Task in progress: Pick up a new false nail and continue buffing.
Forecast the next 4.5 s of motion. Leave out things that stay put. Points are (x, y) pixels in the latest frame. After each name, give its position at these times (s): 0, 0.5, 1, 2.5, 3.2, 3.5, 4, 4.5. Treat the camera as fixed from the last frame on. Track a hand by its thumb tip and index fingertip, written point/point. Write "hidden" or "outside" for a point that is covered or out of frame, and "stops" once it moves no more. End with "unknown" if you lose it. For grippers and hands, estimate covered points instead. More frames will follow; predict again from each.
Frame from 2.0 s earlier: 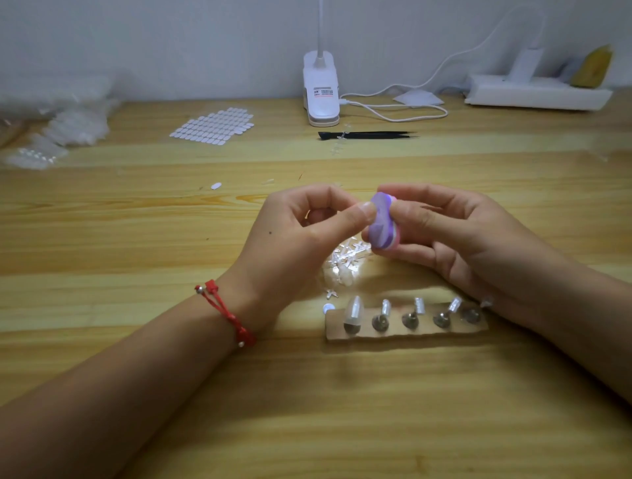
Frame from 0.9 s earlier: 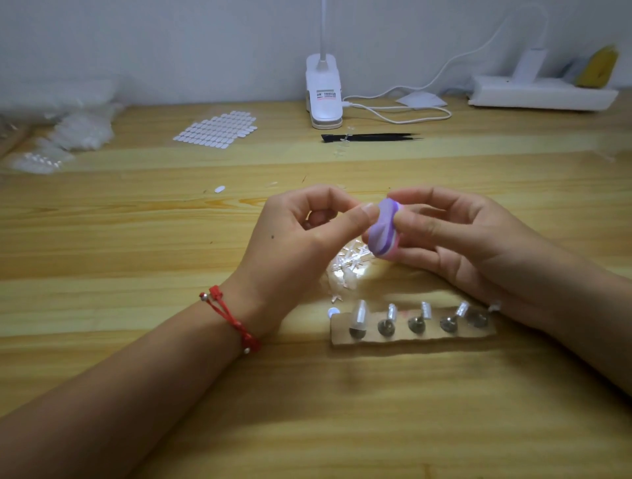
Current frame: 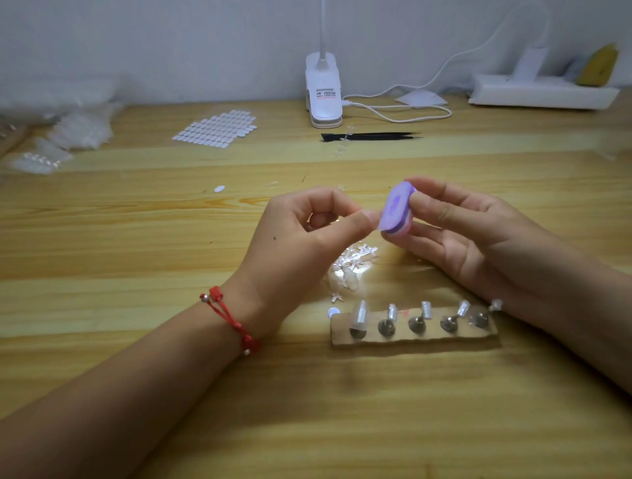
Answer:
purple and pink nail buffer: (396, 208) (396, 211) (397, 211) (391, 220) (383, 231) (390, 223) (387, 226) (385, 231)
right hand: (416, 206)/(395, 188) (414, 206)/(391, 191) (416, 208)/(391, 190) (409, 212)/(383, 195) (406, 223)/(377, 203) (409, 216)/(382, 199) (407, 220)/(380, 200) (407, 222)/(381, 204)

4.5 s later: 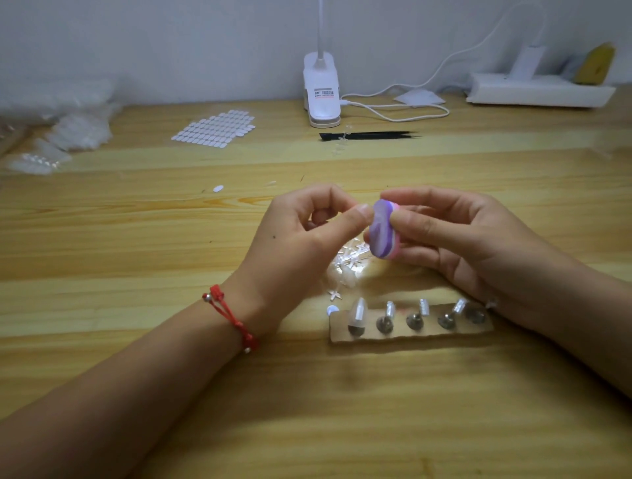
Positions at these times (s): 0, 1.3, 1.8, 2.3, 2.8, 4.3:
left hand: (370, 210)/(363, 230) (376, 205)/(373, 222) (366, 200)/(366, 217) (377, 214)/(373, 230) (373, 206)/(373, 225) (372, 203)/(364, 227)
right hand: (405, 220)/(378, 202) (403, 223)/(374, 205) (406, 221)/(376, 203) (407, 221)/(377, 201) (400, 230)/(370, 210) (404, 223)/(373, 215)

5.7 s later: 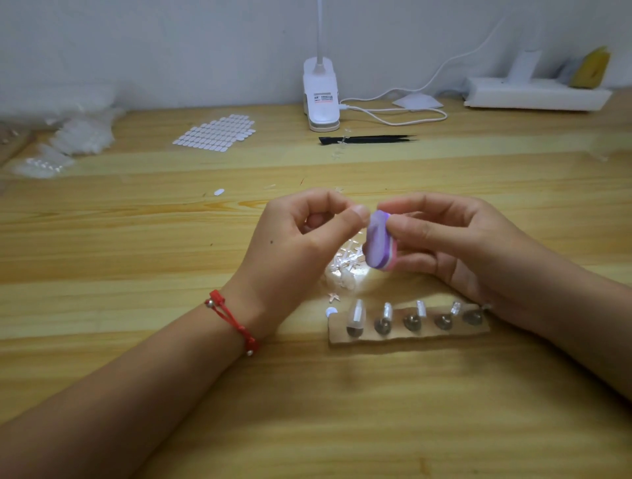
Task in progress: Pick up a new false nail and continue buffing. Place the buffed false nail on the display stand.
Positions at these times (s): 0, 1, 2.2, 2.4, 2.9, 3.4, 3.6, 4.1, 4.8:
purple and pink nail buffer: (379, 240) (386, 217) (390, 215) (384, 230) (426, 211) (438, 218) (442, 230) (451, 263) (451, 227)
clear false nail: (369, 213) (369, 211) (374, 226) (370, 221) (377, 212) (391, 206) (396, 212) (391, 241) (389, 305)
left hand: (372, 212)/(368, 232) (373, 207)/(366, 230) (375, 218)/(372, 237) (378, 220)/(370, 237) (377, 209)/(379, 222) (393, 214)/(393, 219) (403, 214)/(392, 195) (400, 255)/(392, 229) (412, 335)/(398, 298)
right hand: (401, 227)/(377, 215) (408, 208)/(389, 194) (408, 210)/(388, 198) (401, 220)/(381, 208) (418, 200)/(401, 187) (398, 223)/(378, 221) (387, 228)/(379, 234) (390, 254)/(392, 266) (418, 181)/(386, 199)

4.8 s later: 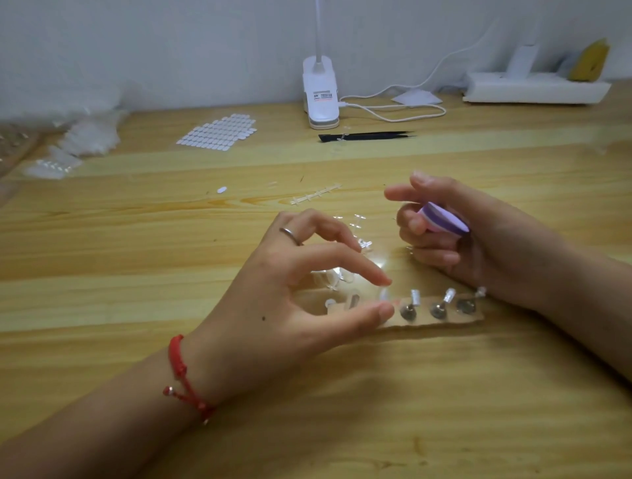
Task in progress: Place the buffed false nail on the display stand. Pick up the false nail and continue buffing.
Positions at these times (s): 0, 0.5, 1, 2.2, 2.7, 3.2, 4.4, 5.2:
purple and pink nail buffer: (443, 219) (444, 220) (445, 219) (430, 234) (443, 238) (430, 224) (379, 230) (379, 231)
clear false nail: hidden hidden hidden (365, 195) (376, 211) (363, 203) (369, 216) (368, 217)
clear plastic strip of false nails: hidden hidden hidden (377, 185) (390, 203) hidden (346, 272) (346, 272)
left hand: (405, 322)/(393, 288) (401, 321)/(393, 295) (341, 267)/(329, 234) (368, 203)/(369, 204) (381, 213)/(380, 226) (360, 202)/(341, 225) (369, 215)/(367, 229) (366, 215)/(361, 232)
right hand: (412, 175)/(381, 194) (409, 177)/(382, 194) (408, 178)/(385, 194) (391, 208)/(366, 214) (384, 213)/(391, 228) (373, 212)/(357, 220) (394, 236)/(364, 199) (397, 235)/(364, 200)

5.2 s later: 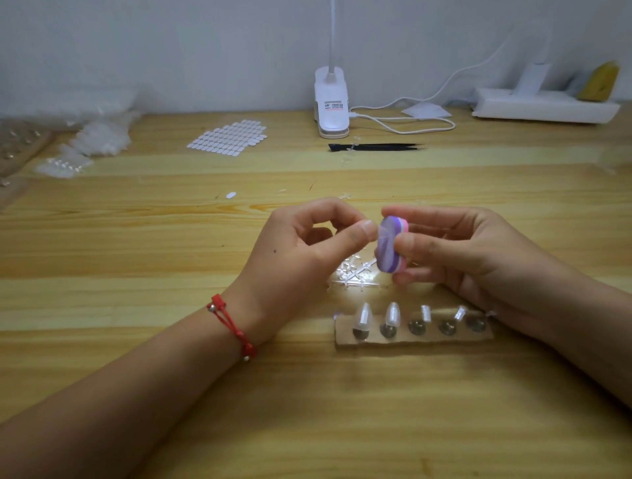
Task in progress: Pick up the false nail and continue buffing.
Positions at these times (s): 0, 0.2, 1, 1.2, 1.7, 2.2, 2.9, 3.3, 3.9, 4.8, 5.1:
purple and pink nail buffer: (392, 245) (389, 248) (394, 240) (391, 250) (389, 256) (389, 259) (394, 243) (396, 236) (396, 237) (385, 256) (396, 237)
right hand: (410, 250)/(377, 213) (410, 252)/(377, 213) (414, 246)/(378, 210) (410, 256)/(375, 216) (410, 257)/(372, 221) (404, 262)/(366, 227) (409, 255)/(387, 224) (414, 243)/(397, 216) (410, 247)/(402, 219) (390, 276)/(390, 234) (408, 252)/(404, 218)

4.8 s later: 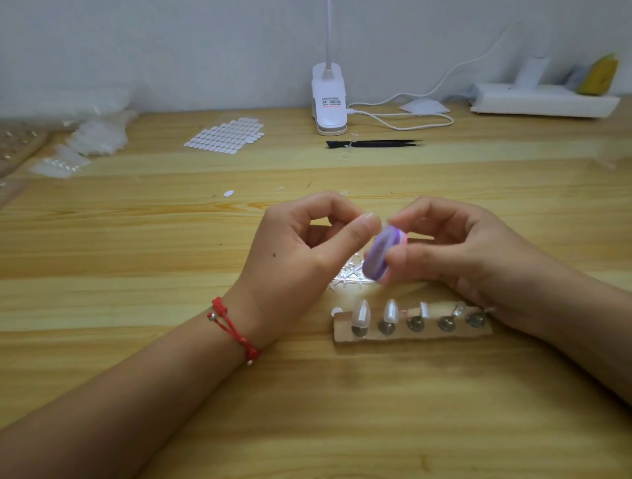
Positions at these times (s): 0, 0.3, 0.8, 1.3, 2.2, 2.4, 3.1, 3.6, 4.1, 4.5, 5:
purple and pink nail buffer: (383, 253) (393, 234) (392, 235) (392, 234) (397, 234) (398, 237) (398, 228) (390, 243) (394, 248) (392, 259) (388, 245)
clear false nail: (381, 225) (382, 227) (380, 227) (381, 228) (390, 235) (377, 218) (387, 227) (351, 196) (397, 237) (379, 221) (364, 208)
left hand: (381, 222)/(369, 241) (378, 227)/(370, 244) (378, 224)/(369, 244) (383, 226)/(375, 244) (393, 225)/(388, 241) (380, 213)/(378, 229) (390, 221)/(386, 238) (356, 198)/(351, 217) (394, 230)/(392, 251) (381, 214)/(372, 233) (369, 207)/(360, 226)
right hand: (388, 273)/(388, 231) (406, 249)/(402, 214) (401, 254)/(398, 215) (405, 241)/(394, 213) (420, 227)/(381, 205) (419, 230)/(385, 209) (418, 222)/(387, 206) (406, 246)/(380, 219) (408, 236)/(376, 214) (409, 249)/(371, 228) (411, 246)/(385, 221)

